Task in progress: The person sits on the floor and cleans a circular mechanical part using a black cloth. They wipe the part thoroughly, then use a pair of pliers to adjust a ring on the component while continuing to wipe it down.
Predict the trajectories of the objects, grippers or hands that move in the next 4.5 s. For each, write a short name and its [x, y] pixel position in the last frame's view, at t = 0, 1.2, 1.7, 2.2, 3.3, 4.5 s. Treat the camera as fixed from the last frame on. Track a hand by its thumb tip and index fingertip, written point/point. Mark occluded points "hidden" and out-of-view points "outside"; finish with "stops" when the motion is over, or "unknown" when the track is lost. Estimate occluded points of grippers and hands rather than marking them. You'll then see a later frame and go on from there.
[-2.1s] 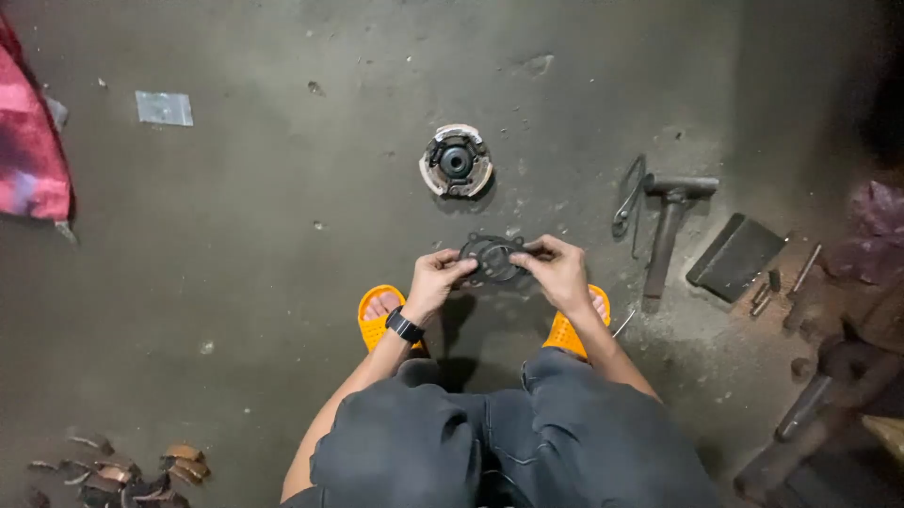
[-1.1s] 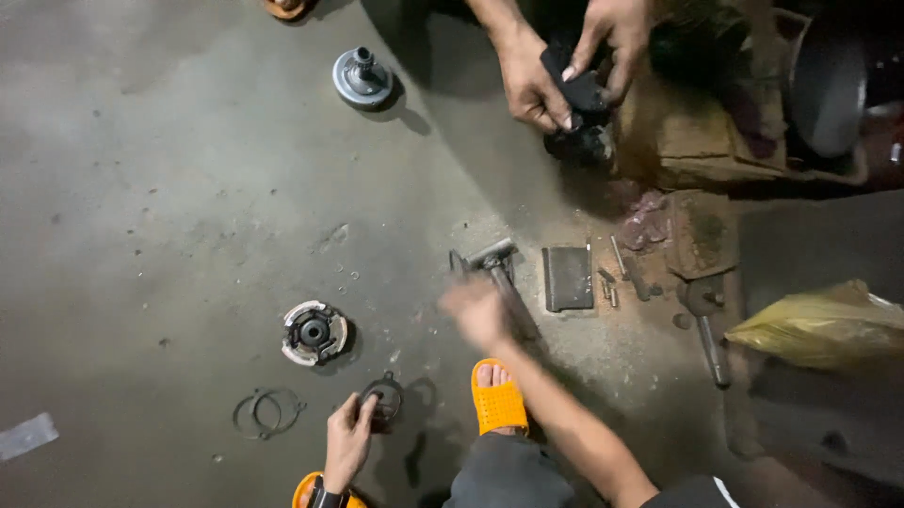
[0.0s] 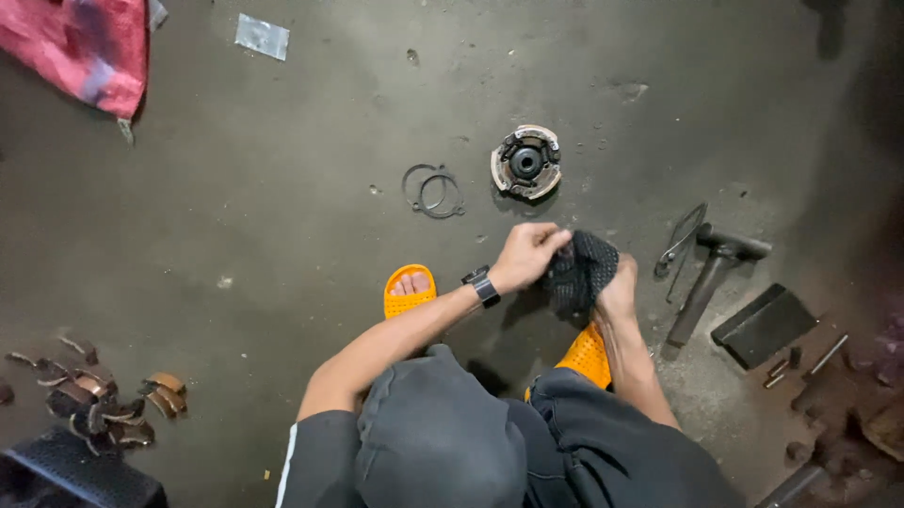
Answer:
black dotted cloth: [581, 272] [566, 217] [559, 235] [566, 239] [567, 243] [582, 251]
thin metal ring with tabs: hidden [573, 241] [565, 245] [572, 235] [560, 226] [567, 242]
left hand: [568, 230]/[560, 250] [567, 230]/[571, 233] [563, 233]/[563, 242] [566, 238]/[555, 246] [546, 221]/[549, 221] [555, 224]/[555, 217]
right hand: [582, 254]/[581, 262] [587, 220]/[578, 221] [584, 230]/[576, 231] [586, 224]/[588, 232] [579, 235]/[579, 225] [598, 254]/[591, 234]

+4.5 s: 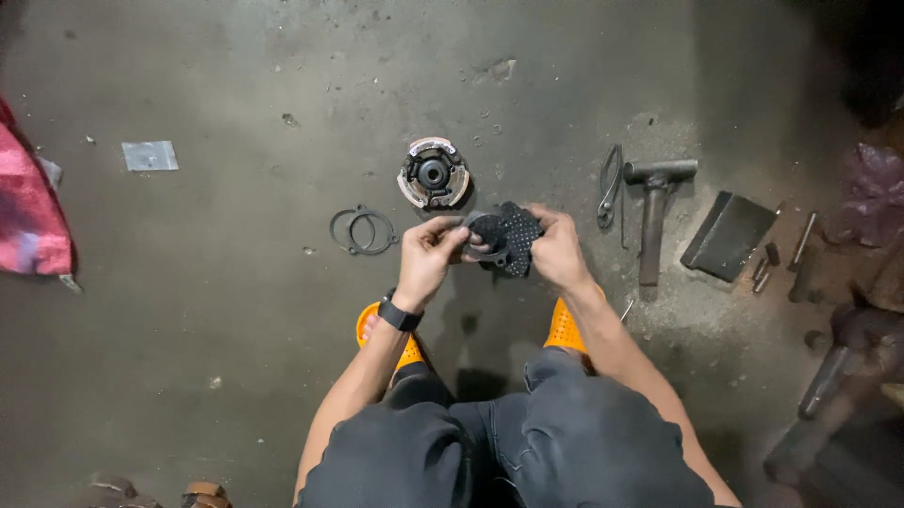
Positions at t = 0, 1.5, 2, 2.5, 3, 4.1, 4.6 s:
black dotted cloth: [511, 237] [537, 229] stops
metal pliers: [610, 190] [610, 190] [610, 190] [610, 190] [610, 190] [451, 167] [442, 209]
thin metal ring with tabs: [484, 238] [467, 207] [433, 174] stops
left hand: [466, 226]/[466, 219] [447, 222]/[453, 222] [398, 173]/[384, 163] [412, 174]/[394, 159] [414, 169]/[401, 156] [409, 174]/[393, 161] [413, 176]/[394, 163]
right hand: [516, 240]/[502, 224] [502, 215]/[511, 185] [451, 161]/[455, 169] [452, 158]/[467, 162] [590, 196]/[620, 206] [444, 158]/[448, 172] [429, 202]/[430, 209]

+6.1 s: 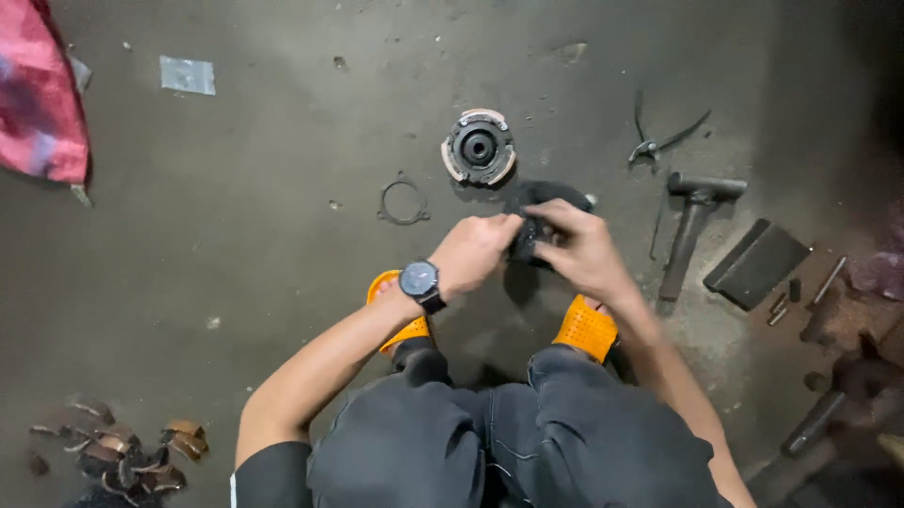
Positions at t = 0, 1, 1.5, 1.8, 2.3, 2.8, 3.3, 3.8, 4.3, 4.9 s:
black dotted cloth: [540, 219] [527, 196] [527, 195] [531, 195] [499, 238] [499, 238] [499, 238] [499, 238] [570, 244] [534, 248]
thin dark metal ring: hidden [502, 188] [513, 181] [521, 170] [507, 191] [477, 147] stops
thin metal ring with tabs: [403, 200] [403, 200] [403, 200] [403, 200] [403, 200] [403, 200] [403, 200] [403, 200] [413, 215] hidden
left hand: [500, 238]/[516, 230] [483, 179]/[490, 176] [490, 179]/[495, 181] [499, 173]/[500, 176] [477, 197]/[492, 182] [460, 150]/[442, 129] [461, 150]/[444, 129] [362, 174]/[359, 167] [399, 223]/[391, 223] [514, 243]/[517, 248]
right hand: [524, 243]/[525, 212] [526, 200]/[521, 203] [537, 193]/[533, 193] [542, 191]/[546, 200] [528, 188]/[519, 192] [495, 146]/[516, 141] [499, 146]/[514, 142] [541, 214]/[552, 225] [622, 252]/[615, 248] [521, 249]/[526, 226]

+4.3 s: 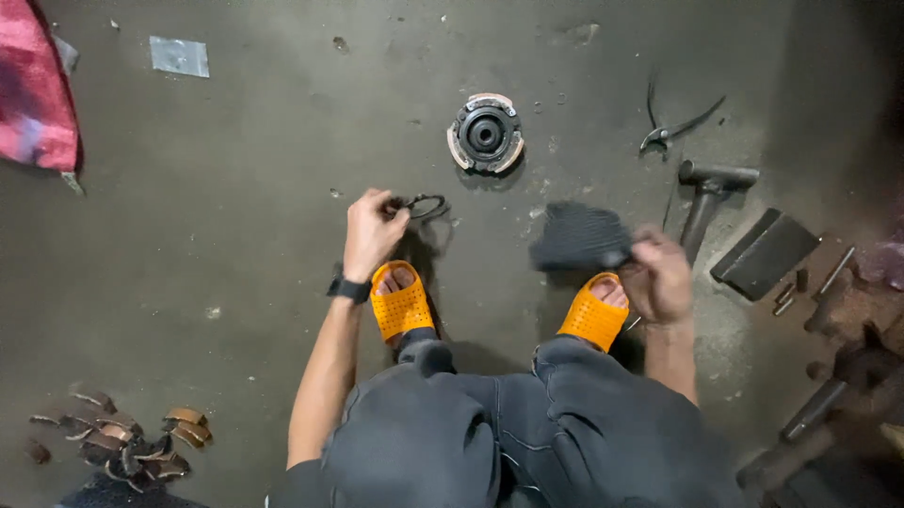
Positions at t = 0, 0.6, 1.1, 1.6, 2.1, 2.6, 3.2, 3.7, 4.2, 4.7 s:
black dotted cloth: [582, 237] [544, 241] [532, 232] [536, 216] [538, 224] [599, 196] [584, 202] [551, 217] stops
thin metal ring with tabs: [420, 206] hidden hidden hidden [525, 230] [527, 229] [526, 217] [536, 224] [530, 232] hidden
left hand: [406, 215]/[397, 215] [525, 235]/[528, 241] [519, 225]/[527, 224] [518, 214]/[529, 213] [516, 236]/[517, 223] [517, 226]/[518, 228] [512, 225]/[513, 225] [541, 212]/[529, 211] [531, 225]/[524, 224] [558, 224]/[543, 235]
right hand: [636, 245]/[628, 241] [532, 242]/[537, 218] [536, 225]/[544, 220] [547, 208]/[557, 209] [552, 218]/[557, 215] [631, 180]/[616, 198] [599, 194]/[595, 201] [598, 187]/[591, 210] [593, 183]/[586, 210] [598, 176]/[597, 219]

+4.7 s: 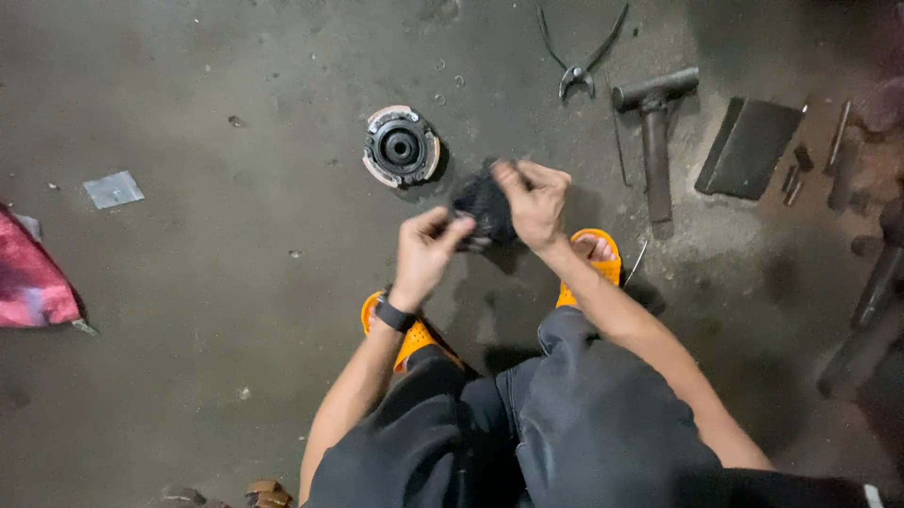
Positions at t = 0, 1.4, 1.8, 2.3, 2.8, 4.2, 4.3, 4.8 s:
black dotted cloth: [484, 207] [577, 150] stops
metal pliers: [578, 65] [578, 65] [578, 65] [578, 65] [578, 65] [869, 55] [903, 54] [499, 166]
left hand: [481, 220]/[472, 237] [345, 167]/[340, 172] [361, 162]/[345, 164] [365, 161]/[348, 166] [367, 160]/[351, 165] [474, 112]/[475, 104] [458, 137]/[464, 134] [380, 188]/[375, 184]
right hand: [500, 159]/[521, 200] [409, 144]/[415, 151] [400, 146]/[409, 154] [411, 148]/[434, 149] [406, 151]/[425, 138] [814, 128]/[842, 90] outside [465, 199]/[465, 199]

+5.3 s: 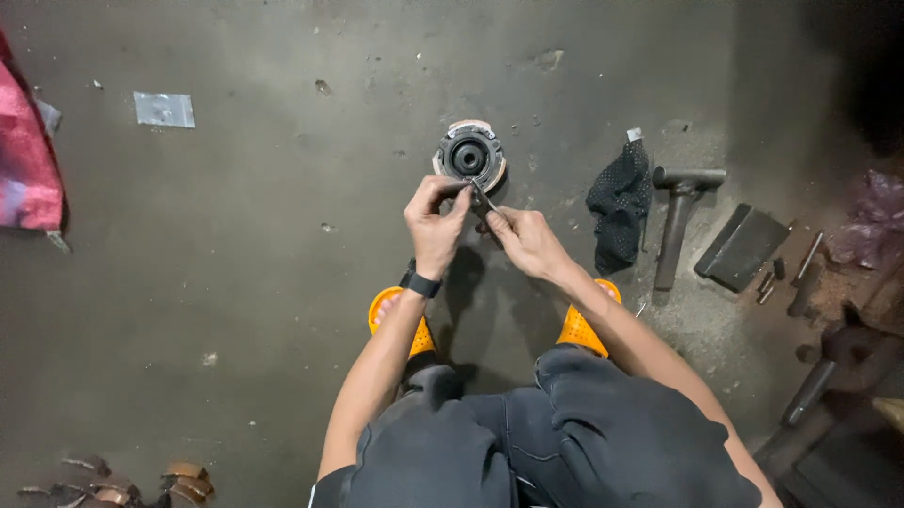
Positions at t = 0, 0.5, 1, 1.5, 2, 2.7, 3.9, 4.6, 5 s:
metal pliers: [486, 206] [485, 206] [486, 223] [581, 229] [522, 217] [505, 204] [501, 207] stops
left hand: [471, 186]/[466, 186] [471, 191]/[469, 193] [461, 211]/[449, 213] [461, 167]/[434, 177] [492, 168]/[477, 175] [490, 171]/[477, 175] [420, 194]/[426, 186] [477, 189]/[471, 188] [477, 185]/[470, 183]
right hand: [491, 210]/[498, 236] [495, 209]/[501, 237] [495, 228]/[494, 247] [575, 231]/[555, 259] [521, 228]/[521, 234] [500, 217]/[509, 223] [499, 215]/[502, 226] stops

